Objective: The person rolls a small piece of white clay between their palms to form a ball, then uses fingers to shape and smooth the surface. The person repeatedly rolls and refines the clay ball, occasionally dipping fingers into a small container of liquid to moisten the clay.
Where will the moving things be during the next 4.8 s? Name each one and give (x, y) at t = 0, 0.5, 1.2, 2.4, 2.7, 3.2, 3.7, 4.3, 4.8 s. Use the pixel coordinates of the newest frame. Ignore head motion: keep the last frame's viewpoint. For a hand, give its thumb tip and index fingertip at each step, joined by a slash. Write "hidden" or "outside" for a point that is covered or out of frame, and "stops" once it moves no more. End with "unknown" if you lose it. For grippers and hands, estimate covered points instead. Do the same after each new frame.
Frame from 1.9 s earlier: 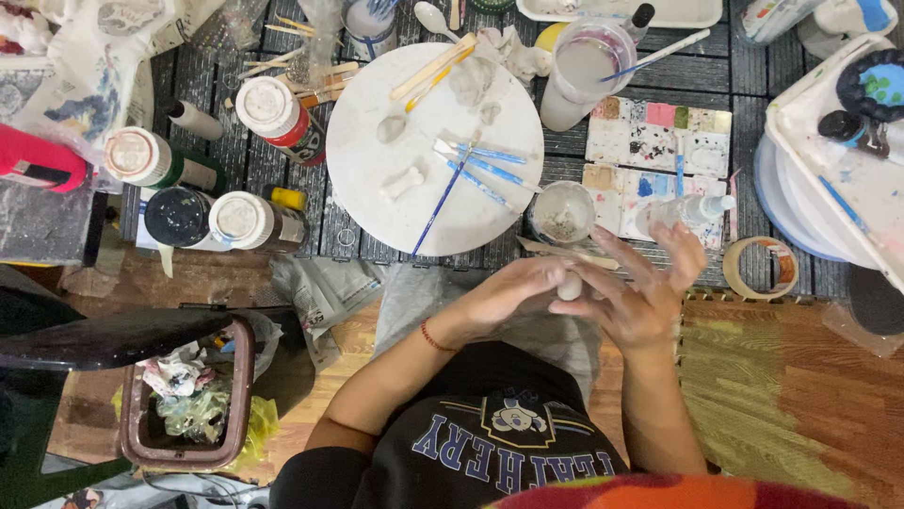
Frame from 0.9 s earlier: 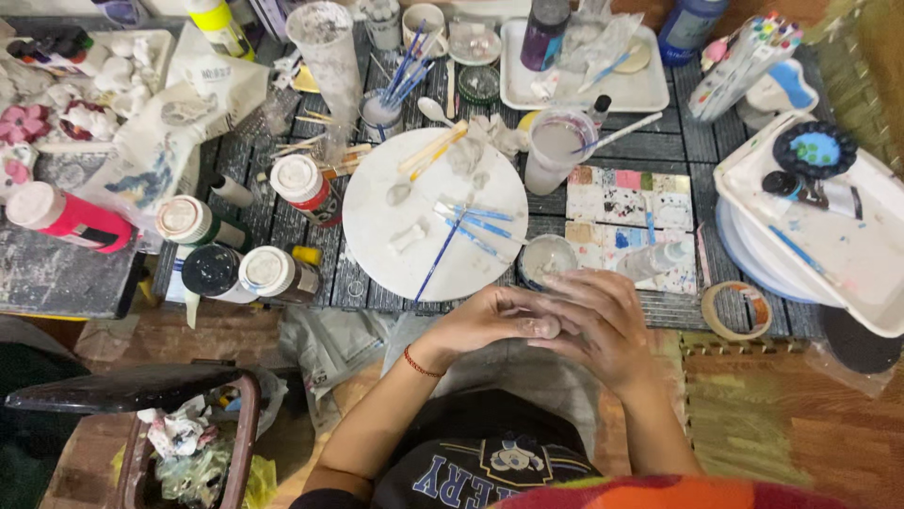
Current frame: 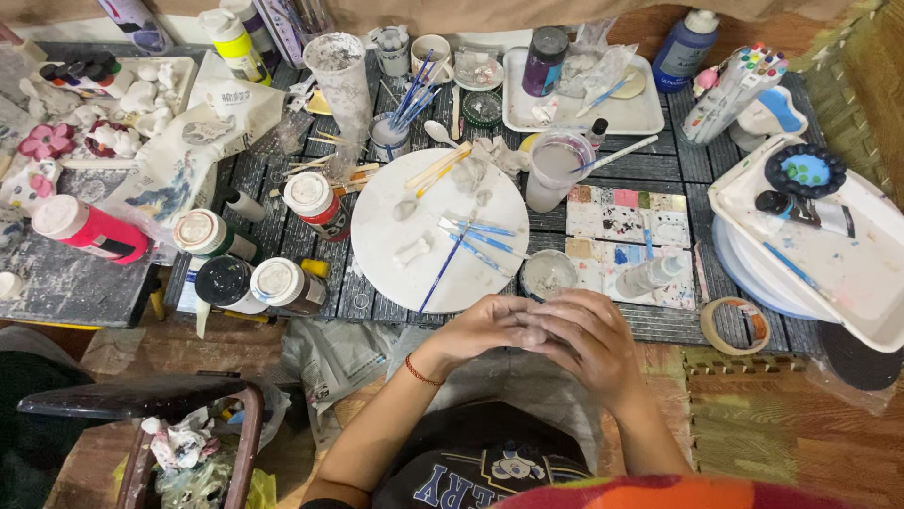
white clay ball: (533, 335) (533, 331) (533, 339) (535, 328) (540, 333) (535, 345) (534, 344) (453, 275) (447, 263)
small gray clay scrap: (482, 198) (482, 198) (482, 198) (482, 198) (482, 198) (482, 198) (482, 198) (492, 198) (483, 247)
left hand: (530, 336)/(549, 317) (528, 330)/(552, 301) (527, 341)/(552, 292) (521, 278)/(579, 277) (535, 343)/(556, 327) (528, 347)/(542, 339) (522, 349)/(542, 336) (457, 277)/(465, 252) (446, 262)/(470, 253)
right hand: (528, 352)/(537, 318) (527, 346)/(534, 318) (526, 357)/(533, 324) (529, 344)/(540, 318) (534, 343)/(544, 317) (528, 354)/(537, 329) (524, 352)/(528, 326) (489, 206)/(493, 194) (493, 250)/(495, 239)

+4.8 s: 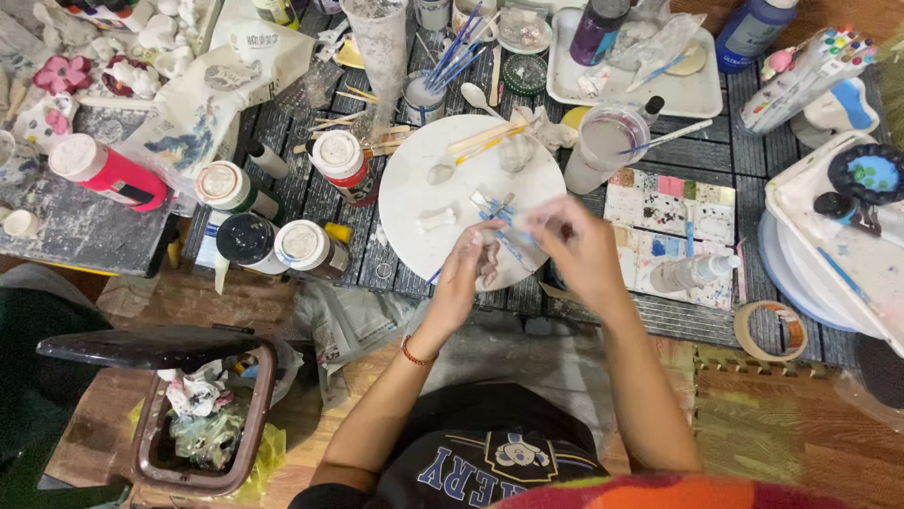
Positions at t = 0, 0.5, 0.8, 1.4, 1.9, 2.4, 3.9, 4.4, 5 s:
white clay ball: (480, 238) (525, 276) (532, 288) (555, 311) (561, 287) (545, 287) (564, 312) (561, 304) (558, 302)
small gray clay scrap: (524, 226) (553, 277) (553, 294) hidden hidden hidden hidden hidden hidden
left hand: (480, 237)/(504, 229) (528, 275)/(544, 267) (535, 283)/(551, 282) (551, 306)/(571, 280) (548, 295)/(564, 258) (534, 284)/(543, 276) (567, 319)/(572, 312) (565, 317)/(573, 307) (558, 290)/(571, 308)
right hand: (531, 229)/(533, 218) (541, 280)/(560, 257) (554, 290)/(565, 266) (560, 306)/(554, 299) (585, 292)/(563, 276) (560, 290)/(573, 277) (592, 311)/(552, 285) (656, 328)/(572, 261) (679, 281)/(760, 285)

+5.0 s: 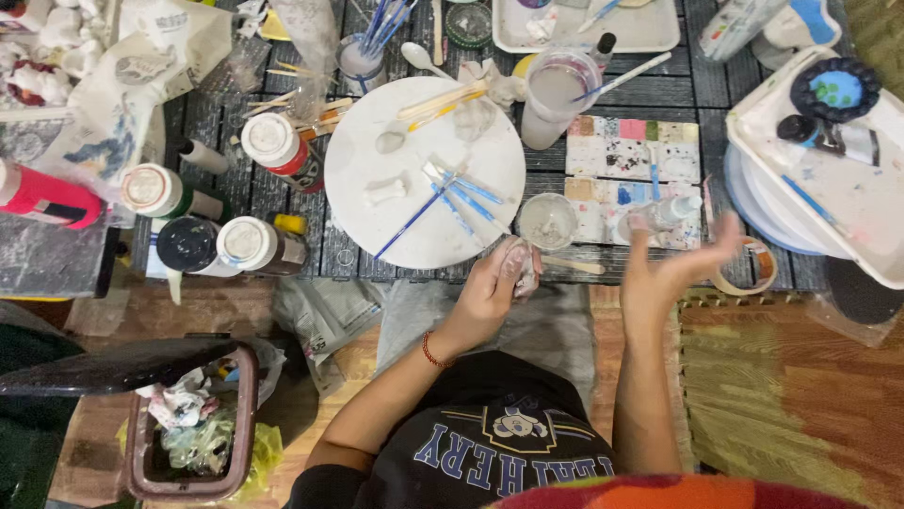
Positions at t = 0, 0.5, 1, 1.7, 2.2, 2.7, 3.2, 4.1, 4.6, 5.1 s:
white clay ball: (521, 266) (523, 234) (533, 230) (530, 238) (546, 248) (543, 253) (549, 259) (532, 254) (558, 280) (554, 276)
clear spray bottle: (657, 218) (662, 275) (605, 307) (603, 293) (582, 297) (574, 305) (586, 303) (663, 206) (650, 210) (650, 210)
left hand: (520, 253)/(536, 270) (508, 227)/(543, 213) (518, 227)/(546, 202) (530, 238)/(551, 219) (542, 258)/(555, 219) (529, 238)/(564, 229) (546, 257)/(549, 215) (542, 264)/(538, 212) (551, 283)/(556, 219) (552, 278)/(542, 273)
right hand: (647, 225)/(728, 218) (681, 275)/(731, 206) (574, 302)/(611, 279) (573, 301)/(607, 260) (558, 303)/(574, 269) (548, 309)/(561, 279) (560, 305)/(579, 273) (635, 203)/(721, 191) (561, 277)/(554, 276) (561, 269)/(553, 268)

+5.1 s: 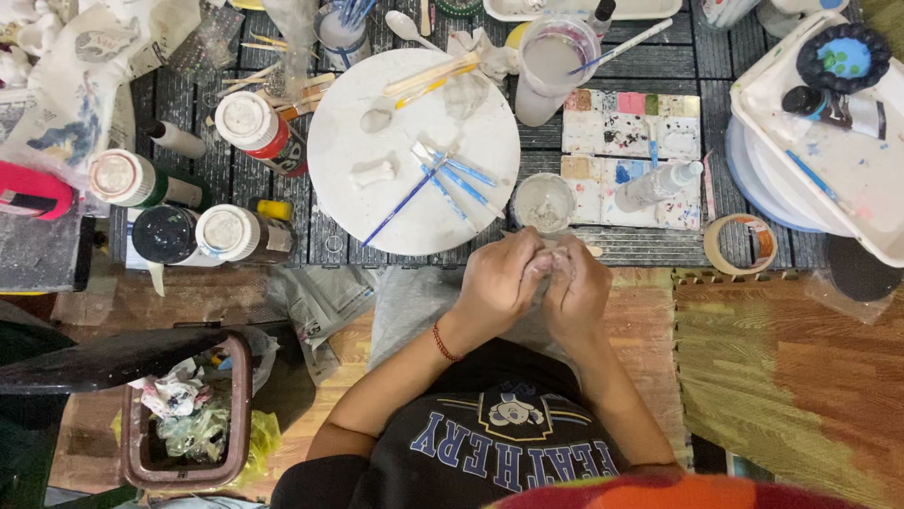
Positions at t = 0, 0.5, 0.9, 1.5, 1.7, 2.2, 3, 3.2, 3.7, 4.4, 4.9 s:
white clay ball: (551, 256) (553, 254) (543, 254) (547, 259) (545, 258) (537, 252) (550, 273) (636, 265) (622, 275) (525, 252) (515, 252)
left hand: (548, 259)/(537, 254) (551, 258)/(540, 240) (556, 261)/(546, 254) (554, 267)/(546, 223) (568, 280)/(551, 237) (543, 264)/(551, 259) (493, 220)/(558, 242) (495, 222)/(552, 208) (503, 218)/(558, 208) (515, 234)/(543, 206) (510, 236)/(521, 248)
right hand: (558, 248)/(550, 247) (604, 317)/(595, 199) (634, 316)/(609, 205) (567, 271)/(553, 201) (605, 290)/(565, 193) (607, 290)/(564, 208) (531, 273)/(547, 242) (671, 261)/(619, 248) (662, 247)/(611, 289) (529, 292)/(530, 238) (554, 290)/(540, 236)

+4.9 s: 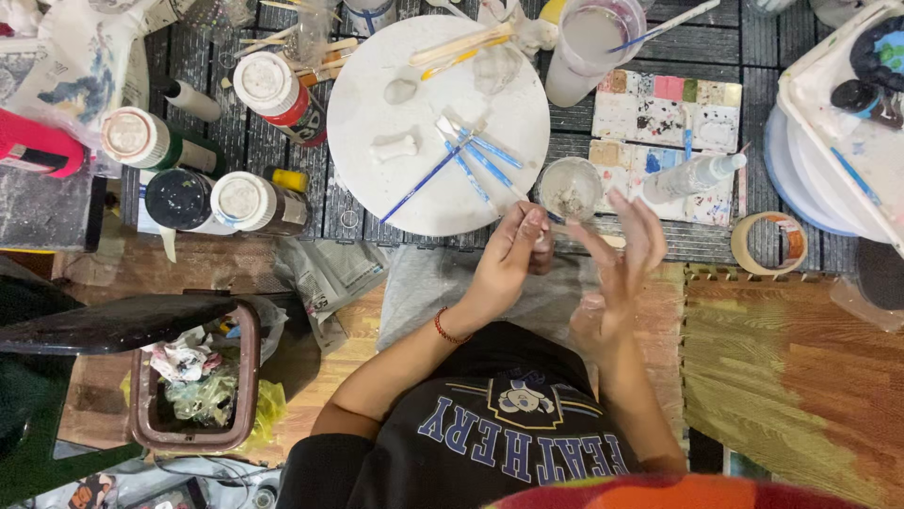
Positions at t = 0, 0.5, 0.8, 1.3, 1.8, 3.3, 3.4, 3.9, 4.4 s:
white clay ball: (538, 235) (556, 246) (601, 265) (655, 253) (572, 252) (583, 265) (583, 263) (566, 265) hidden
left hand: (534, 217)/(545, 231) (501, 205)/(574, 207) (508, 205)/(575, 204) (529, 214)/(587, 204) (583, 262)/(569, 228) (570, 263)/(579, 251) (569, 258)/(578, 250) (573, 261)/(577, 260) (536, 248)/(582, 266)
right hand: (584, 283)/(569, 222) (535, 265)/(555, 218) (590, 263)/(596, 237) (676, 251)/(649, 251) (652, 278)/(568, 214) (610, 252)/(557, 210) (616, 261)/(560, 211) (677, 291)/(621, 189) (557, 252)/(556, 226)

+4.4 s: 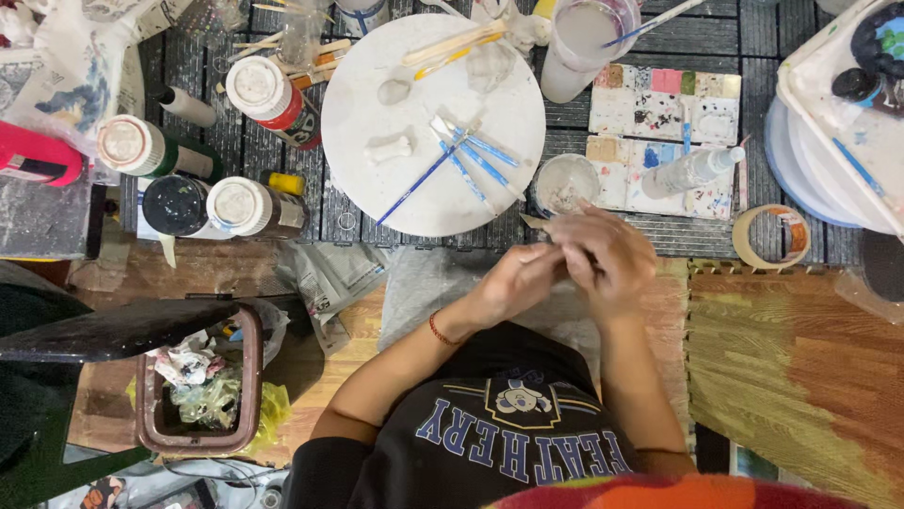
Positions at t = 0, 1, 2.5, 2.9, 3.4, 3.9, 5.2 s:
left hand: (536, 246)/(582, 263) (480, 173)/(531, 133) (553, 204)/(618, 169) (523, 198)/(581, 160) (433, 191)/(487, 125) (512, 232)/(520, 131) (485, 219)/(536, 148)
right hand: (556, 250)/(556, 223) (469, 268)/(476, 192) (466, 318)/(464, 236) (486, 331)/(502, 238) (474, 310)/(480, 186) (483, 282)/(519, 168) (487, 352)/(477, 282)

